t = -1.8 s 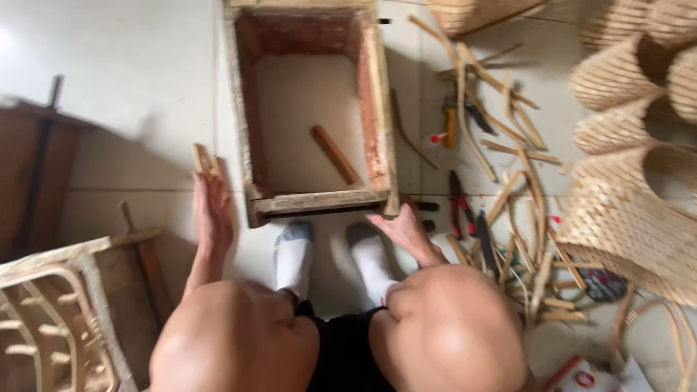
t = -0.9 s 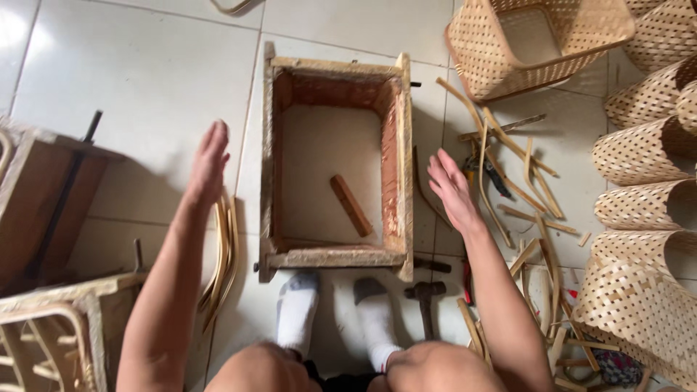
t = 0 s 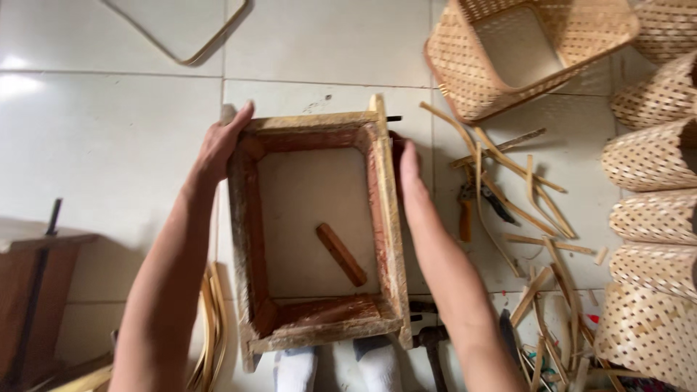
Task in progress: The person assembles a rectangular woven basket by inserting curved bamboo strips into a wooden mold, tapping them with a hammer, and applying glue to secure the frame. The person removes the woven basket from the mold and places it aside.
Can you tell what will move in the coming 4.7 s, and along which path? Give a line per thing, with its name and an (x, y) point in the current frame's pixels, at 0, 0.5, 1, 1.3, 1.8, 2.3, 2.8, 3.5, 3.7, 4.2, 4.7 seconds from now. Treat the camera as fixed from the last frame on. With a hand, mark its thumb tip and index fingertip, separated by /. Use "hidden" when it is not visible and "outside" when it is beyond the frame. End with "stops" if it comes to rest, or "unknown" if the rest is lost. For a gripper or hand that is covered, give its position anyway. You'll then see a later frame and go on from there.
rectangular wooden mold: (318, 231) (306, 226) (304, 226) (299, 228) (302, 234) (308, 237) (313, 221) (311, 214) (311, 209) (316, 204) (317, 204)
left hand: (248, 117)/(251, 122) (248, 111)/(249, 126) (244, 113)/(251, 127) (244, 110)/(249, 124) (243, 117)/(245, 133) (232, 118)/(242, 132) (245, 325)/(232, 296) (270, 345)/(257, 328) (266, 341)/(257, 326) (271, 335)/(261, 326) (270, 334)/(263, 325)
right hand: (400, 135)/(385, 133) (385, 129)/(376, 128) (384, 134)/(372, 133) (386, 137)/(372, 134) (376, 117)/(370, 130) (382, 113)/(372, 130) (444, 331)/(438, 315) (422, 341)/(417, 330) (416, 335)/(412, 325) (415, 324)/(412, 318) (412, 326)/(408, 322)

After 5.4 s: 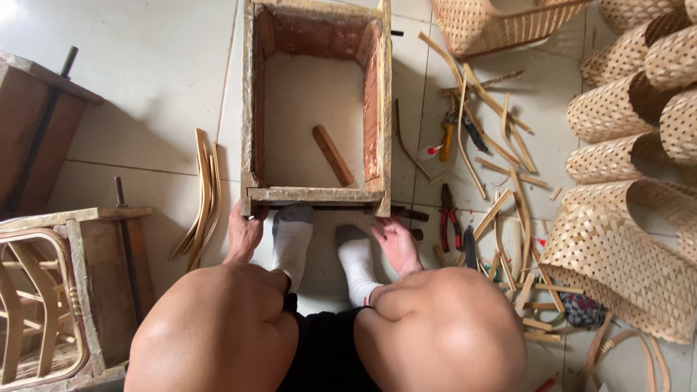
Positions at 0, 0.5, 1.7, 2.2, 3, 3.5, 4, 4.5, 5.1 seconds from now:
rectangular wooden mold: (317, 107) (304, 104) (305, 104) (307, 106) (303, 108) (307, 115) (296, 109) (289, 109) (314, 123)
dark metal socket wrench: (411, 215) (411, 215) (411, 215) (411, 215) (411, 215) (411, 215) (419, 211) (399, 213) (395, 224)
left hand: (264, 212)/(258, 202) (255, 212)/(252, 200) (265, 211)/(255, 204) (265, 215)/(258, 210) (263, 217)/(257, 216) (265, 214)/(260, 210) (250, 222)/(238, 221) (237, 227)/(227, 225) (257, 223)/(255, 216)
right hand: (391, 230)/(388, 226) (385, 221)/(383, 217) (381, 234)/(382, 225) (381, 232)/(382, 231) (383, 237)/(382, 238) (410, 233)/(415, 218) (429, 217)/(426, 204) (405, 209)/(396, 208) (387, 231)/(393, 225)

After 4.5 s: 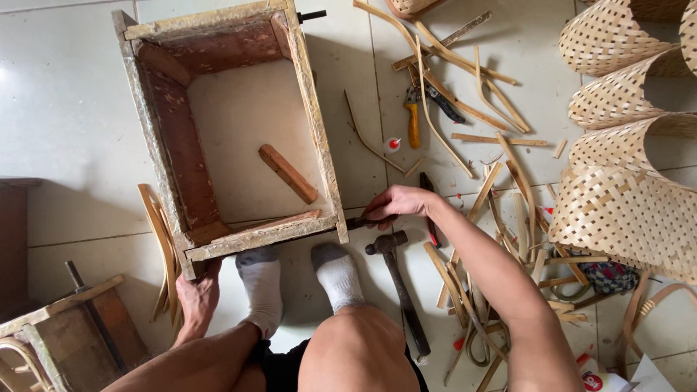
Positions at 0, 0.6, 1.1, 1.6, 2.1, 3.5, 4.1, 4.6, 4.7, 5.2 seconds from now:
rectangular wooden mold: (231, 131) (249, 148) (235, 141) (237, 137) (245, 130) (247, 154) (226, 172) (228, 166) (227, 169) (220, 176)
dark metal socket wrench: (372, 219) (375, 227) (379, 218) (383, 216) (387, 213) (352, 85) (332, 52) (316, 56) (312, 52) (308, 66)
left hand: (211, 267)/(203, 266) (214, 272)/(213, 264) (206, 273)/(191, 251) (209, 275)/(196, 250) (214, 270)/(205, 251) (109, 88)/(138, 83) (125, 46)/(146, 71) (131, 54)/(143, 72) (130, 56)/(143, 78) (121, 54)/(140, 74)
right hand: (374, 216)/(366, 215) (363, 241)/(370, 231) (364, 236)/(367, 224) (375, 234)/(386, 225) (373, 231)/(373, 221) (340, 91)/(349, 83) (341, 51)/(326, 41) (309, 38)/(308, 43) (324, 38)/(311, 34) (318, 49)/(312, 45)

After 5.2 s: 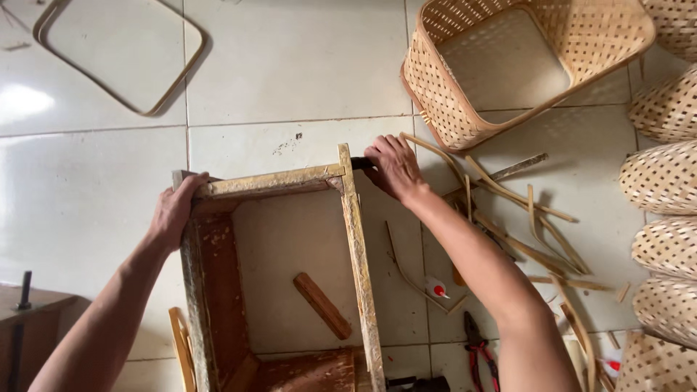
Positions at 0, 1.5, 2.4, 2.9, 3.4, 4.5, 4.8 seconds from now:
rectangular wooden mold: (281, 289) (294, 279) (283, 267) (285, 267) (289, 279) stops
brown wooden corner block: (322, 305) (322, 305) (322, 305) (322, 305) (322, 305) (332, 304) (365, 358)
dark metal socket wrench: (365, 163) (382, 158) (373, 165) (370, 174) (377, 165) (440, 231) (440, 231)
left hand: (200, 179)/(212, 189) (181, 134)/(202, 172) (195, 137)/(202, 172) (202, 138)/(208, 167) (200, 139)/(203, 168) (320, 278)/(310, 278) (365, 355)/(361, 338)
right hand: (379, 153)/(372, 150) (371, 168)/(375, 172) (380, 159)/(378, 164) (382, 169)/(378, 171) (375, 160)/(381, 170) (428, 357)/(431, 341) outside/(423, 375)

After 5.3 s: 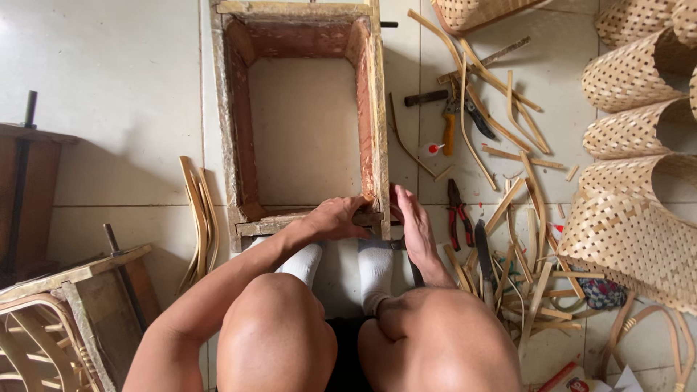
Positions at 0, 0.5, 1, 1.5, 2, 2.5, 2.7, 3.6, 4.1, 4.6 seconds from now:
hammer: (414, 267) (414, 267) (414, 267) (417, 252) (425, 260) (418, 262) stops
left hand: (367, 238)/(364, 202) (361, 229)/(367, 212) (364, 232)/(366, 196) (364, 231)/(366, 200) (369, 232)/(370, 194) (364, 229)/(367, 192) (364, 228)/(368, 196) (358, 234)/(367, 197) (258, 179)/(218, 153) (223, 237)/(184, 227)
right hand: (402, 196)/(395, 184) (380, 196)/(385, 185) (404, 192)/(403, 180) (412, 262)/(426, 254) (417, 261)/(426, 257) (428, 215)/(435, 216) (410, 194)/(414, 185) (373, 187)/(387, 165) (376, 190)/(377, 177) (375, 191)/(375, 171)

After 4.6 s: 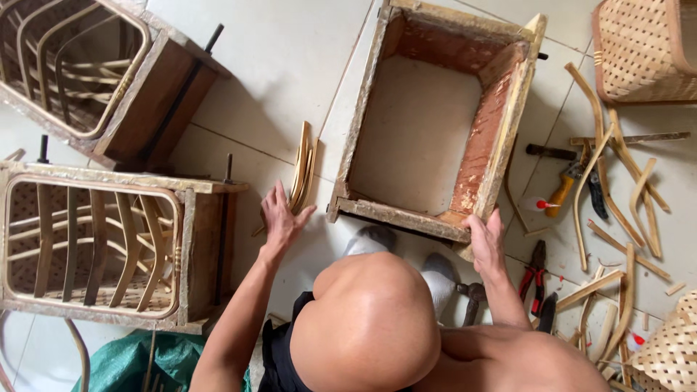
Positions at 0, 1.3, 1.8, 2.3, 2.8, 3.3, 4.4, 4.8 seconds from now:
rectangular wooden mold: (433, 122) (438, 130) (429, 133) (427, 129) (429, 126) (421, 123) (379, 94) (332, 2)
bundle of curved bamboo strips: (302, 174) (293, 195) (286, 132) hidden hidden hidden hidden hidden
left hand: (307, 202)/(281, 179) (306, 224)/(294, 221) (303, 154)/(293, 153) outside (438, 246)/(451, 202) (443, 253)/(454, 205) (379, 199)/(379, 187) (364, 118)/(367, 75)
right hand: (469, 218)/(475, 199) (478, 222)/(484, 204) (473, 223)/(476, 212) (470, 218)/(478, 200) (462, 214)/(472, 203) (500, 214)/(485, 200) (420, 185)/(430, 173) (425, 89)/(419, 84)

